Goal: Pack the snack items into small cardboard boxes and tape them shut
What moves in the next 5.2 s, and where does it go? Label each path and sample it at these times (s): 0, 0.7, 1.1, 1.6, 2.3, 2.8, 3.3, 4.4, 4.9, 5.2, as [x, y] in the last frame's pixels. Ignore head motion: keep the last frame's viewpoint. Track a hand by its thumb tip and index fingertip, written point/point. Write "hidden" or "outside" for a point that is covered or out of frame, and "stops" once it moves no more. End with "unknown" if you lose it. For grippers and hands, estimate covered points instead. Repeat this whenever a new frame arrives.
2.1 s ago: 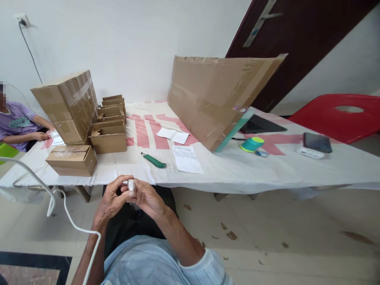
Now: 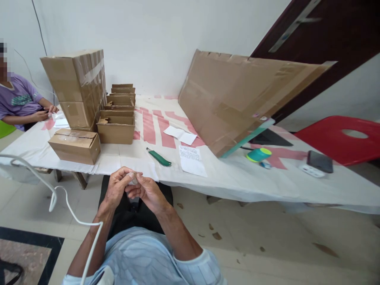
crumpled ball of clear tape: [132, 178] [128, 174] [132, 177] [134, 174] [136, 171] [137, 171] [140, 171] [143, 176] [138, 174] [136, 176]
left hand: [134, 173]/[134, 177] [133, 180]/[130, 167] [134, 184]/[134, 169] [134, 180]/[135, 167] [137, 176]/[136, 163] [135, 174]/[137, 163] [135, 175]/[135, 165] [142, 182]/[141, 171] [133, 172]/[139, 170] [132, 169]/[138, 170]
right hand: [137, 173]/[128, 184] [139, 173]/[127, 185] [137, 177]/[130, 185] [139, 175]/[133, 183] [140, 176]/[134, 182] [140, 174]/[136, 181] [149, 170]/[137, 180] [148, 166]/[143, 175] [145, 170]/[141, 173] [142, 175]/[139, 175]

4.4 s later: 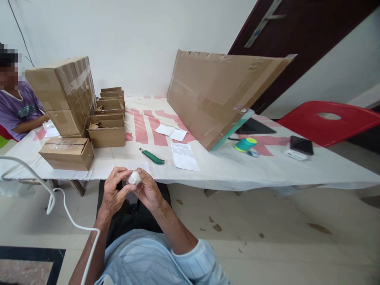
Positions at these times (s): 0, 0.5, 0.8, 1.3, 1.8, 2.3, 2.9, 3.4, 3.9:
crumpled ball of clear tape: [135, 179] [130, 177] [128, 180] [129, 181] [128, 179] [129, 180] [126, 179] [129, 175] [141, 173]
left hand: [134, 185]/[132, 174] [124, 176]/[131, 173] [123, 173]/[130, 173] [125, 174]/[131, 173] [128, 174]/[131, 171] [129, 175]/[131, 173] [127, 176]/[128, 171] [133, 184]/[127, 169] [138, 183]/[133, 167]
right hand: [138, 169]/[136, 178] [135, 174]/[133, 176] [133, 178]/[131, 179] [128, 178]/[131, 181] [130, 175]/[133, 180] [130, 176]/[132, 181] [126, 180]/[129, 180] [133, 179]/[133, 172] [139, 174]/[137, 172]

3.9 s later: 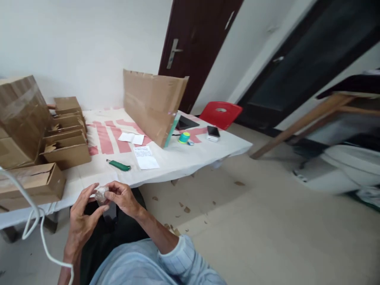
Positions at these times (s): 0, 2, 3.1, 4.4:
crumpled ball of clear tape: [102, 195] [160, 165] stops
small cardboard box: [30, 186] [30, 186] [74, 188] [77, 190]
left hand: [106, 203]/[99, 187] [93, 210]/[93, 201] [62, 197]/[57, 187] [87, 207]/[68, 187]
right hand: [104, 194]/[105, 191] [104, 200]/[91, 206] [102, 183]/[101, 173] [114, 166]/[112, 163]

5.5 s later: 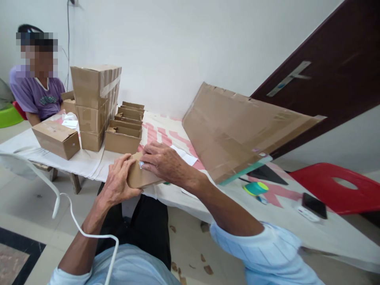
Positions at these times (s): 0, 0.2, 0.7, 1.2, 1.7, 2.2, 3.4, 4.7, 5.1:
small cardboard box: [142, 172] [142, 172] [142, 173] [143, 173] [148, 169] [133, 163] [133, 163] [114, 168] [120, 168]
small white sticker: [141, 165] [141, 166] [141, 166] [142, 164] [154, 152] [220, 173] [184, 173] hidden hidden
left hand: [138, 190]/[138, 162] [138, 190]/[138, 162] [139, 190]/[137, 162] [139, 191]/[139, 163] [136, 189]/[137, 162] [118, 174]/[111, 153] [117, 174]/[112, 153] [93, 174]/[92, 159] [101, 172]/[97, 155]
right hand: [141, 163]/[144, 166] [141, 165]/[145, 167] [141, 166]/[145, 169] [141, 162]/[145, 169] [154, 152]/[156, 158] [219, 171]/[217, 175] [185, 174]/[182, 176] [186, 177]/[182, 174] [170, 170]/[165, 169]

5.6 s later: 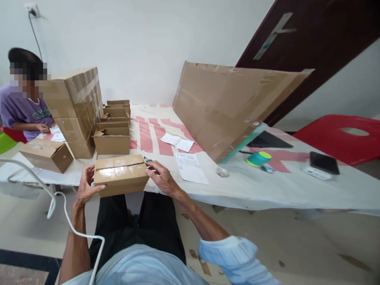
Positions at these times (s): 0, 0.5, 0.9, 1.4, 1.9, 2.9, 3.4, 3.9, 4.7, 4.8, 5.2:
green utility knife: [147, 160] [147, 160] [150, 163] [153, 165] [156, 168] [123, 167] [117, 167] [123, 166] [136, 164] [145, 161] [165, 148]
left hand: [105, 186]/[94, 167] [107, 191]/[96, 173] [106, 192]/[99, 177] [104, 187]/[101, 173] [105, 187]/[103, 175] [108, 190]/[103, 176] [109, 190]/[104, 175] [109, 190]/[103, 176] [112, 188]/[106, 174] [111, 188]/[106, 174] [111, 186]/[104, 162]
right hand: [146, 170]/[142, 166] [148, 173]/[144, 168] [147, 173]/[143, 168] [147, 173]/[143, 168] [156, 170]/[158, 168] [125, 167]/[125, 169] [120, 167]/[123, 166] [126, 166]/[130, 165] [139, 163]/[144, 164] [146, 161]/[152, 163] [167, 151]/[164, 151]

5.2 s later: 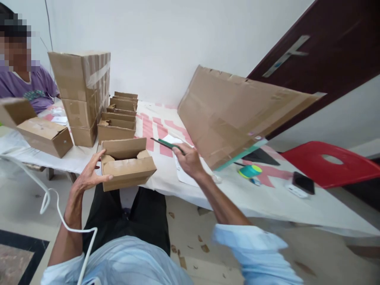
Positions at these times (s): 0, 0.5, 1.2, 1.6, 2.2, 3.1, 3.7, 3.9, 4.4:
small cardboard box: [127, 165] [127, 162] [127, 162] [127, 163] [130, 165] [132, 160] [140, 158] [140, 157] [130, 147]
green utility knife: [170, 146] hidden hidden hidden hidden hidden [173, 164] stops
red snack packet: hidden hidden [128, 164] [128, 164] [128, 166] [135, 154] [142, 146] [144, 144] [157, 139]
left hand: [112, 176]/[106, 151] [112, 175]/[105, 145] [112, 173]/[109, 148] [111, 174]/[109, 149] [113, 178]/[112, 152] [116, 170]/[111, 144] [128, 162]/[126, 137] [126, 159]/[123, 137] [122, 149]/[117, 129]
right hand: [171, 149]/[167, 149] [150, 152]/[146, 151] [139, 170]/[135, 172] [143, 161]/[147, 162] [139, 166]/[137, 163] [145, 144]/[146, 150] [154, 136]/[161, 141] [158, 134]/[167, 140] [167, 133]/[175, 140]

